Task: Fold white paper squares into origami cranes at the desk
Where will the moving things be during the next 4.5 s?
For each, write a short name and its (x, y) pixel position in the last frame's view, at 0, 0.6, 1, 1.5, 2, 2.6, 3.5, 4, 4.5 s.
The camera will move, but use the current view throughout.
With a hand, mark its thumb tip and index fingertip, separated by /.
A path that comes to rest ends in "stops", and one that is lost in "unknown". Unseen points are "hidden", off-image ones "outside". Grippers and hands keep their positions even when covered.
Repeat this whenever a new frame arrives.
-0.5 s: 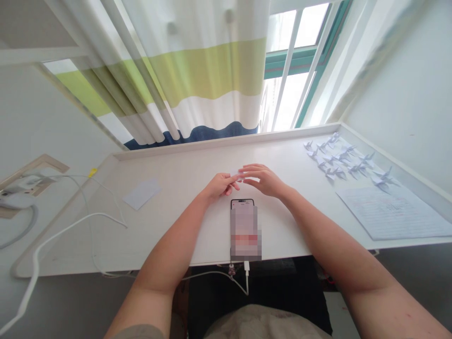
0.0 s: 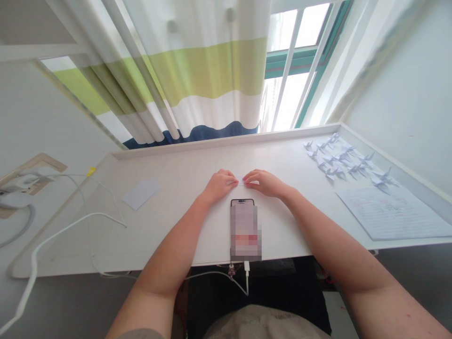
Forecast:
left hand: (236, 183)/(238, 186) (238, 184)/(238, 187) (236, 184)/(236, 187) (236, 183)/(235, 187) (236, 183)/(234, 186) (236, 183)/(234, 178) (250, 178)/(244, 178) (244, 170)/(245, 178) (248, 175)/(247, 176)
right hand: (245, 186)/(242, 189) (245, 179)/(244, 183) (245, 178)/(244, 181) (250, 171)/(245, 172) (243, 179)/(240, 177) (243, 178)/(241, 177) (241, 172)/(242, 167) (242, 170)/(243, 168) (244, 171)/(244, 171)

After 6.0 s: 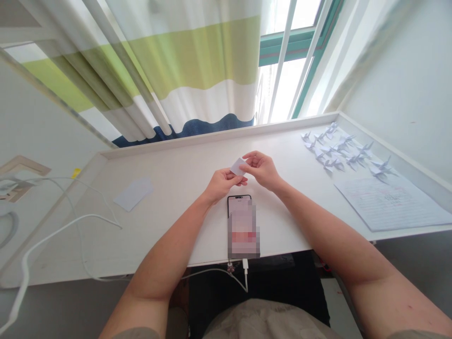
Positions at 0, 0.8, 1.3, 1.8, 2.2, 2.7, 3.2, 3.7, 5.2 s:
left hand: (247, 177)/(246, 174) (246, 171)/(244, 177) (247, 171)/(245, 173) (242, 167)/(245, 174) (245, 169)/(249, 175) (244, 168)/(246, 174) (244, 167)/(244, 174) (241, 165)/(242, 170) (245, 168)/(246, 172)
right hand: (238, 167)/(242, 161) (239, 165)/(244, 172) (240, 163)/(243, 166) (240, 166)/(241, 167) (241, 166)/(242, 167) (241, 167)/(242, 167) (239, 166)/(241, 164) (236, 169)/(239, 167) (239, 164)/(242, 172)

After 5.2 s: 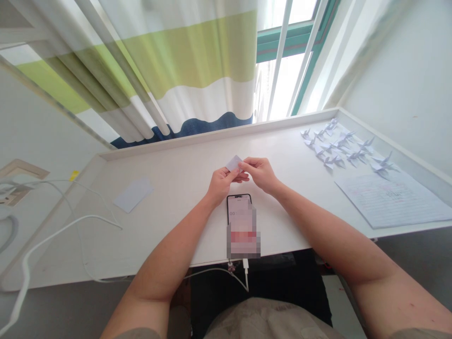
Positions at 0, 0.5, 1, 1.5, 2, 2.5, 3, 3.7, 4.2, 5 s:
small folded white origami paper: (234, 164) (237, 164) (240, 170) (239, 169) (238, 167) (237, 168) (238, 171) (241, 169) (237, 164) (238, 163)
left hand: (243, 167)/(245, 171) (243, 168)/(241, 173) (240, 169)/(239, 171) (240, 168)/(238, 168) (236, 167)/(239, 167) (235, 164)/(238, 167) (238, 167)/(239, 168) (240, 167)/(239, 168) (239, 166)/(235, 166) (245, 170)/(242, 172)
right hand: (237, 163)/(241, 171) (239, 165)/(245, 169) (239, 165)/(237, 161) (240, 163)/(236, 164) (242, 164)/(235, 161) (242, 165)/(235, 165) (240, 165)/(237, 167) (242, 165)/(243, 170) (239, 163)/(238, 157) (236, 166)/(237, 168)

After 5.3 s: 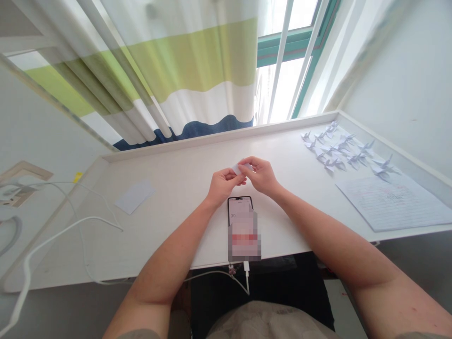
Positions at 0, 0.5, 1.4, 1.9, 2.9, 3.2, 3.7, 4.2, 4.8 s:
left hand: (249, 175)/(242, 177) (250, 174)/(243, 178) (250, 175)/(247, 178) (252, 178)/(250, 181) (240, 171)/(237, 173) (239, 172)/(236, 174) (235, 167)/(228, 167) (234, 163)/(228, 163) (233, 162)/(235, 173)
right hand: (238, 166)/(239, 168) (236, 171)/(239, 160) (239, 167)/(238, 162) (235, 168)/(244, 176) (238, 166)/(241, 174) (237, 168)/(240, 176) (236, 173)/(240, 176) (234, 172)/(242, 180) (233, 175)/(239, 183)

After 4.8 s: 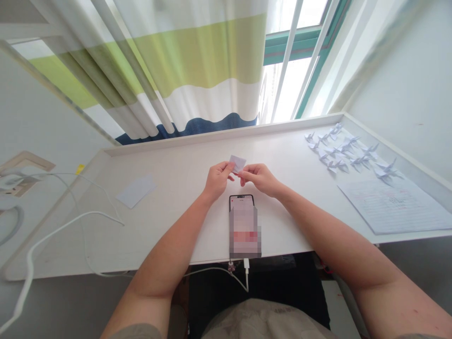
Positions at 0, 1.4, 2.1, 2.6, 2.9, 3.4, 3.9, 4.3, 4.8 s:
left hand: (237, 160)/(238, 171) (239, 164)/(236, 179) (249, 169)/(246, 178) (246, 168)/(244, 177) (245, 168)/(245, 177) (246, 169)/(245, 178) (243, 165)/(242, 175) (250, 170)/(247, 179) (250, 169)/(247, 176)
right hand: (236, 172)/(241, 181) (236, 180)/(241, 185) (243, 163)/(249, 169) (244, 163)/(244, 160) (242, 165)/(240, 161) (243, 167)/(247, 168) (243, 169)/(245, 172) (243, 165)/(246, 165) (244, 164)/(248, 158)

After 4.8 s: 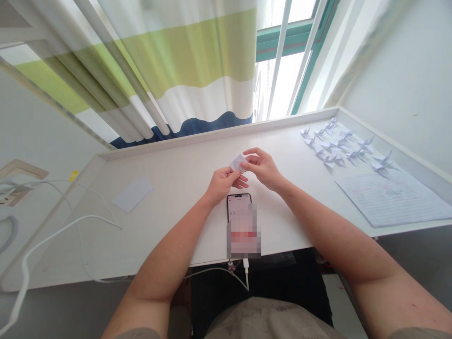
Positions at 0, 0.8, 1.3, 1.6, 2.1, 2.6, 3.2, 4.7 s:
small folded white origami paper: (238, 164) (241, 170) (239, 171) (239, 170) (237, 169) (238, 163) (236, 163) (240, 179)
left hand: (246, 168)/(244, 175) (241, 168)/(237, 170) (240, 167)/(236, 172) (240, 167)/(237, 172) (238, 165)/(235, 170) (243, 167)/(236, 171) (244, 168)/(239, 177) (236, 179)/(234, 181)
right hand: (239, 163)/(243, 157) (237, 167)/(243, 174) (235, 171)/(243, 177) (235, 170)/(242, 176) (238, 167)/(238, 174) (238, 161)/(242, 170) (238, 164)/(240, 154) (248, 179)/(243, 182)

